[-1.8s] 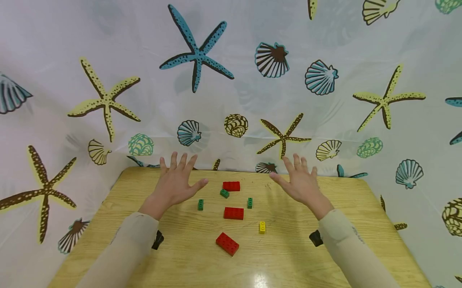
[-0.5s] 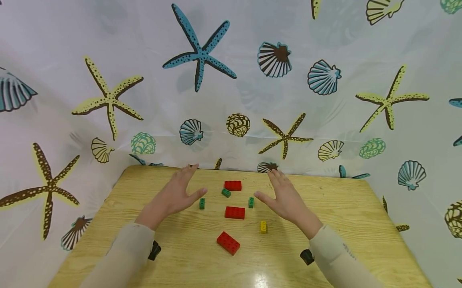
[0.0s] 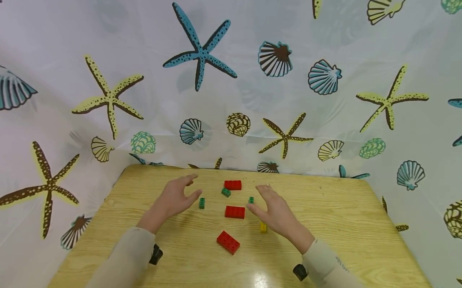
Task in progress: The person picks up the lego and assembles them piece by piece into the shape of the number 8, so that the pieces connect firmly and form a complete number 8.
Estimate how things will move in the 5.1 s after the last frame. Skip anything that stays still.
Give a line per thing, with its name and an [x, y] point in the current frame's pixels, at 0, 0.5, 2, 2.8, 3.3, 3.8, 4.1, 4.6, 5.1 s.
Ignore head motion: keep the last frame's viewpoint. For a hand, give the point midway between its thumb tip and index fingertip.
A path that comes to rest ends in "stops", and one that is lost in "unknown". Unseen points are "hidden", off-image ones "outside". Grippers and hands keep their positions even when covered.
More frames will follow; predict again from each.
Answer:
small green lego brick: [202, 203] [202, 203] [202, 203] [202, 201] [202, 202] [207, 204] [209, 207] [212, 211] [214, 219]
left hand: [191, 179] [191, 185] [194, 194] [195, 195] [196, 197] [200, 198] [202, 200] [204, 204] [207, 212]
right hand: [238, 190] [229, 206] [220, 236] [222, 233] stops

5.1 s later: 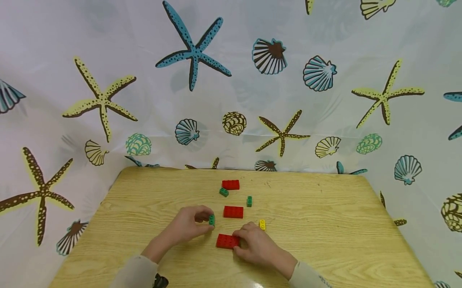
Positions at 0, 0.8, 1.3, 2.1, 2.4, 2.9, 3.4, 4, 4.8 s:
small green lego brick: [212, 220] [214, 232] [216, 236] [218, 236] stops
left hand: [205, 213] [207, 224] [209, 227] [211, 228] stops

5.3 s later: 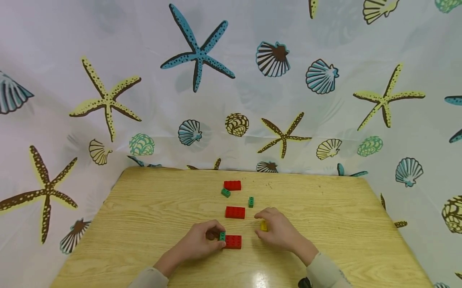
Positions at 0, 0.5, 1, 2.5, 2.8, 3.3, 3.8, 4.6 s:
small yellow lego brick: [263, 226] [263, 226] [264, 226] [260, 227] [257, 229] [253, 232] [249, 235] [242, 239]
right hand: [241, 216] [247, 216] [248, 217] [245, 220] [243, 222] [238, 224] [235, 227] [229, 230]

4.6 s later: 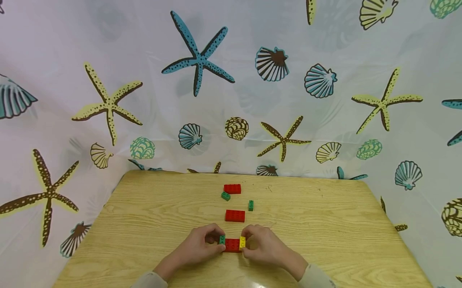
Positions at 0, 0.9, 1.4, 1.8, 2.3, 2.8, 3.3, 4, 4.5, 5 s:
right hand: [229, 234] [226, 233] [226, 233] [226, 233] [226, 234] [225, 234] [226, 231] [233, 216] [232, 212] [231, 210]

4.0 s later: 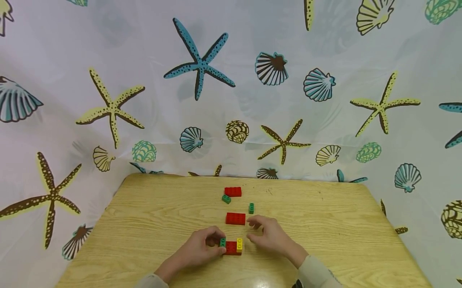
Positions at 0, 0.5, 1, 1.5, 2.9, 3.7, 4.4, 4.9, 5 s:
large red lego brick: [236, 218] [236, 218] [236, 218] [236, 218] [235, 219] [236, 221] [237, 224] [237, 232] [236, 233]

